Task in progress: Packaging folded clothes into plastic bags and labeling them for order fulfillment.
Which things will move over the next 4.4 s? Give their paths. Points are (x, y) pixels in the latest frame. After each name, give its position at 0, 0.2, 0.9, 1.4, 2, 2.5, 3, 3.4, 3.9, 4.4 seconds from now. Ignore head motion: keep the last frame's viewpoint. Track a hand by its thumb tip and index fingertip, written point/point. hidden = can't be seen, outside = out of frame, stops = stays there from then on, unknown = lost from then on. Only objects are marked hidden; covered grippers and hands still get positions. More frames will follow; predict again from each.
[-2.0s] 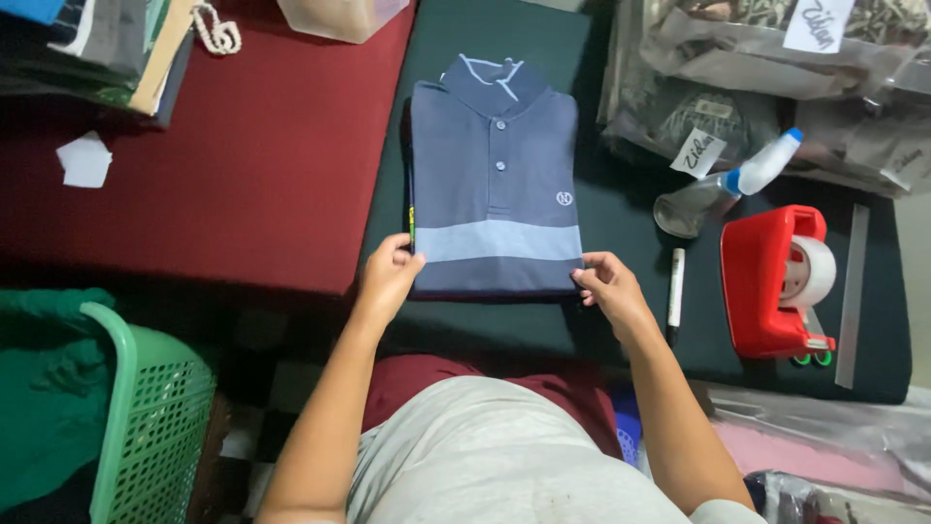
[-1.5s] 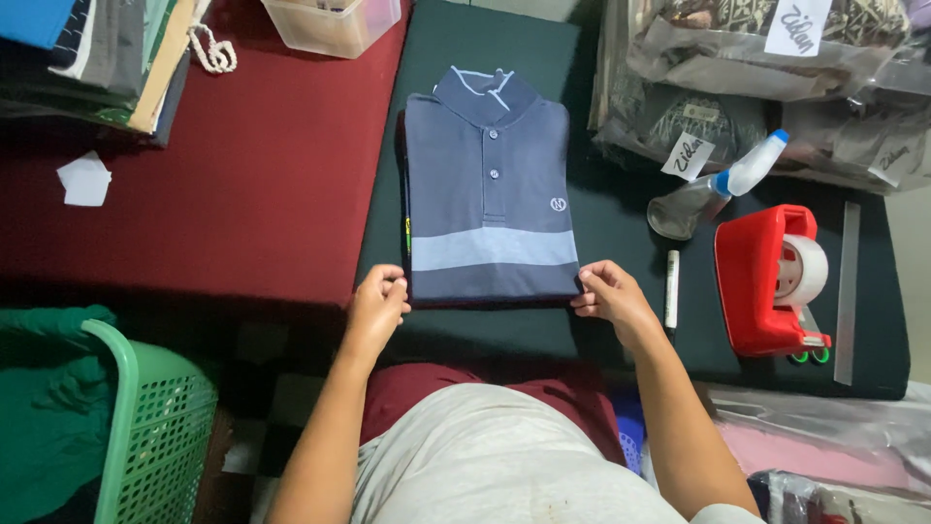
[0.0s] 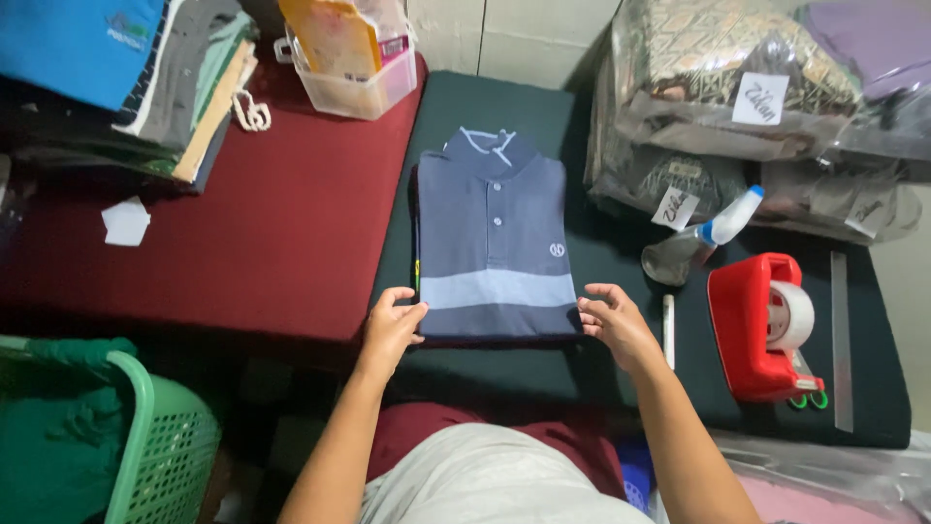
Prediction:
left hand: (423, 305)/(416, 295) (432, 266)/(418, 254) (448, 180)/(449, 172) (445, 241)/(427, 221) (436, 304)/(411, 267) (433, 313)/(414, 279) (429, 325)/(413, 296) (426, 330)/(412, 314) (433, 317)/(416, 288) (425, 325)/(410, 295)
right hand: (585, 300)/(586, 288) (573, 272)/(579, 259) (564, 193)/(569, 181) (575, 245)/(583, 234) (566, 304)/(579, 286) (577, 301)/(587, 283) (566, 310)/(580, 296) (568, 321)/(573, 319) (570, 315)/(576, 303) (564, 323)/(574, 301)

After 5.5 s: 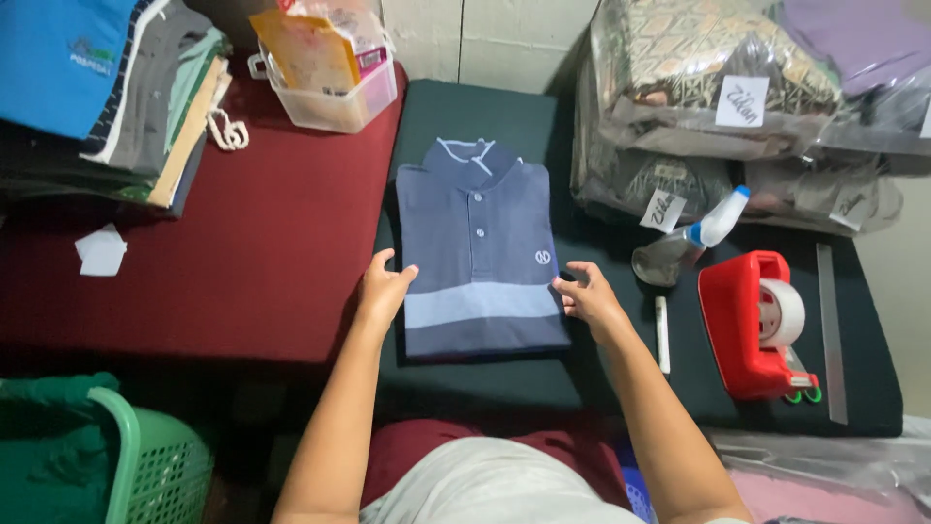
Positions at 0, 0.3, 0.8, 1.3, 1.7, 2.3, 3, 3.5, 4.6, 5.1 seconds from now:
left hand: (415, 269)/(389, 249) (419, 219)/(401, 210) (427, 198)/(411, 172) (414, 276)/(403, 257) (415, 345)/(409, 329) (419, 259)/(399, 242) (431, 187)/(422, 160) (431, 263)/(407, 237) (423, 332)/(407, 304) (422, 345)/(407, 318)
right hand: (554, 282)/(567, 267) (550, 234)/(564, 219) (539, 202)/(556, 177) (566, 274)/(570, 261) (568, 329)/(567, 326) (548, 261)/(557, 242) (546, 198)/(545, 172) (554, 257)/(564, 236) (559, 309)/(572, 281) (561, 332)/(568, 304)

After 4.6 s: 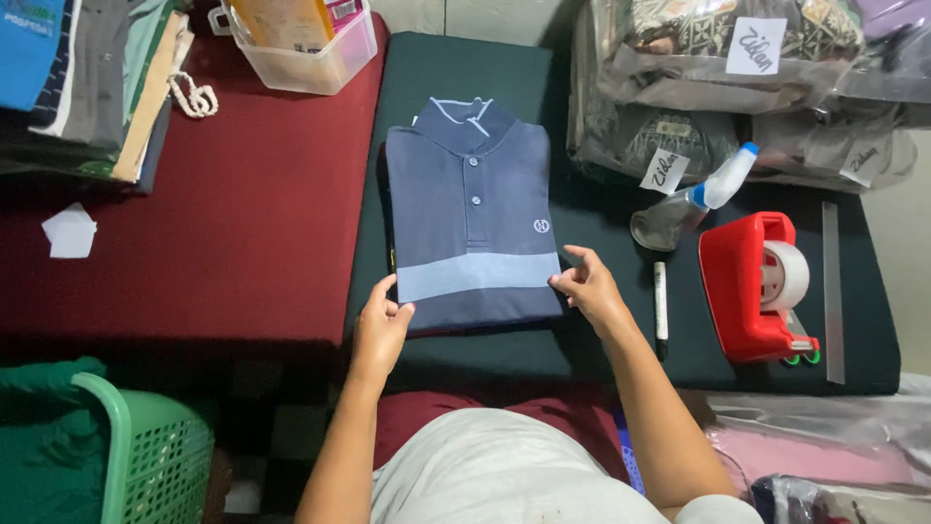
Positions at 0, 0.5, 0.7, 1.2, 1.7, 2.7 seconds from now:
left hand: (411, 306)/(394, 278) (411, 319)/(394, 292) (410, 315)/(391, 288) (405, 320)/(389, 293) (403, 332)/(390, 299) (409, 315)/(392, 295)
right hand: (552, 277)/(565, 248) (555, 301)/(562, 273) (552, 299)/(561, 270) (565, 308)/(567, 273) (553, 315)/(563, 282) (573, 297)/(571, 288)

